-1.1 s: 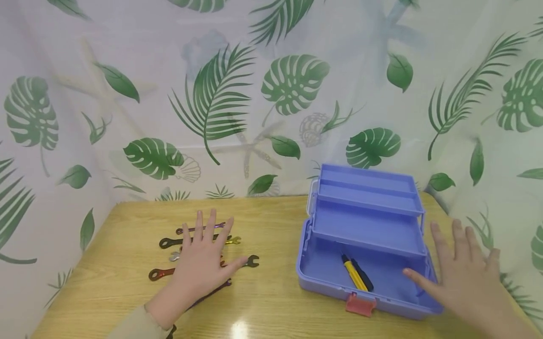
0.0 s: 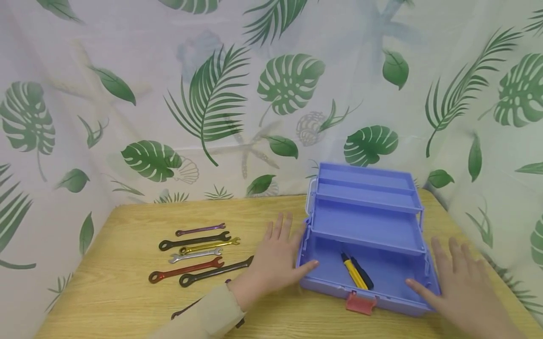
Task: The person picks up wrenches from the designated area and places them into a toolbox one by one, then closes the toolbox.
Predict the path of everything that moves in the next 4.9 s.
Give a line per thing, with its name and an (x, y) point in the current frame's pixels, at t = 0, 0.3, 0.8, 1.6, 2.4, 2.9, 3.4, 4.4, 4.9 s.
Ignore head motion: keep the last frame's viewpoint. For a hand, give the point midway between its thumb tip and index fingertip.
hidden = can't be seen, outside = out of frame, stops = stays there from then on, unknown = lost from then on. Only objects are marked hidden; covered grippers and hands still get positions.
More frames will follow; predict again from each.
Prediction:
lavender plastic toolbox: (363, 238) (364, 239) (364, 239) (353, 238) (340, 237) (333, 237) (329, 236) stops
left hand: (316, 234) (320, 234) (320, 237) (311, 245) (302, 251) unknown
right hand: (417, 249) (414, 250) (411, 253) (400, 247) (387, 242) (380, 240) (377, 240) stops

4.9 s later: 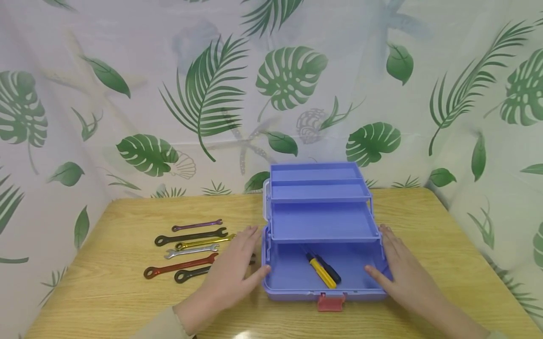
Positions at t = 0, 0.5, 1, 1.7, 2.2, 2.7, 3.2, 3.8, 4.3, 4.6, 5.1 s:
left hand: (276, 239) (258, 241) (243, 246) (232, 260) (228, 266) (226, 276) (226, 279) (225, 280) (225, 281) (224, 282) (225, 277)

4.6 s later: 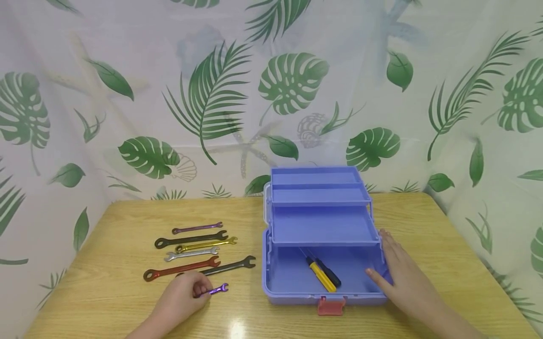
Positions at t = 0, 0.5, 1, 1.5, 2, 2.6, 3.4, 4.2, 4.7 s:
long purple wrench: (210, 292) (211, 288) (219, 275) (234, 255) (256, 236) (287, 223) (321, 224) (318, 237) (316, 239)
left hand: (224, 284) (225, 280) (232, 268) (245, 250) (266, 232) (293, 219) (324, 220) (322, 230) (320, 229)

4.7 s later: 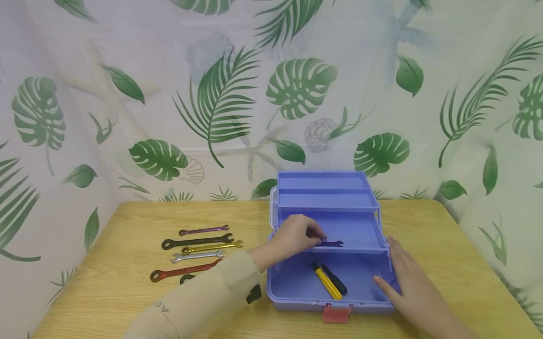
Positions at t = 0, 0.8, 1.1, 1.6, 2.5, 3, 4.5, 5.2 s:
large black wrench: (187, 279) (187, 279) (187, 279) (187, 279) (187, 279) (187, 279) (234, 270) (233, 270)
left hand: (326, 234) (324, 229) (315, 226) (291, 223) (256, 243) (251, 252) (251, 262) (251, 264)

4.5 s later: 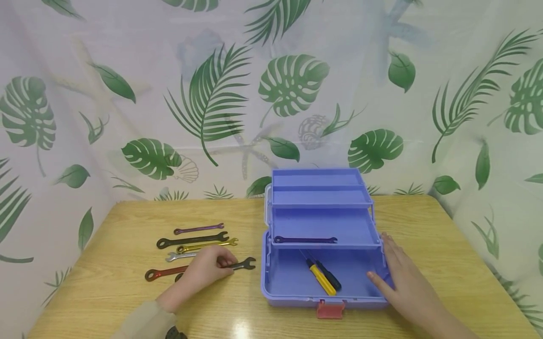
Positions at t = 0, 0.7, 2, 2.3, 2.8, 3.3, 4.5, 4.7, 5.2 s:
large black wrench: (229, 267) (228, 269) (234, 266) (236, 258) (246, 242) (267, 232) (329, 220) (332, 221) (339, 223)
left hand: (246, 260) (247, 262) (248, 257) (249, 249) (256, 235) (277, 226) (329, 215) (334, 215) (342, 217)

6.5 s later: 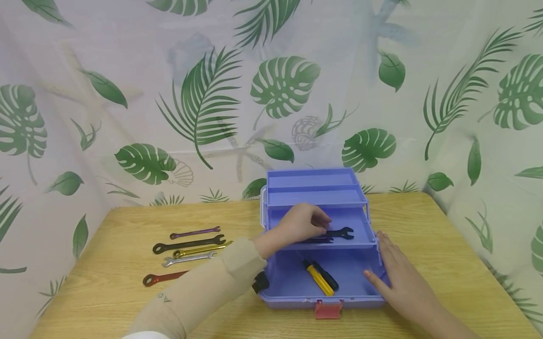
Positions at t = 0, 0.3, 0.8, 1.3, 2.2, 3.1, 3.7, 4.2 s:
left hand: (331, 222) (324, 220) (310, 216) (292, 209) (261, 214) (235, 237) (223, 245) (218, 252)

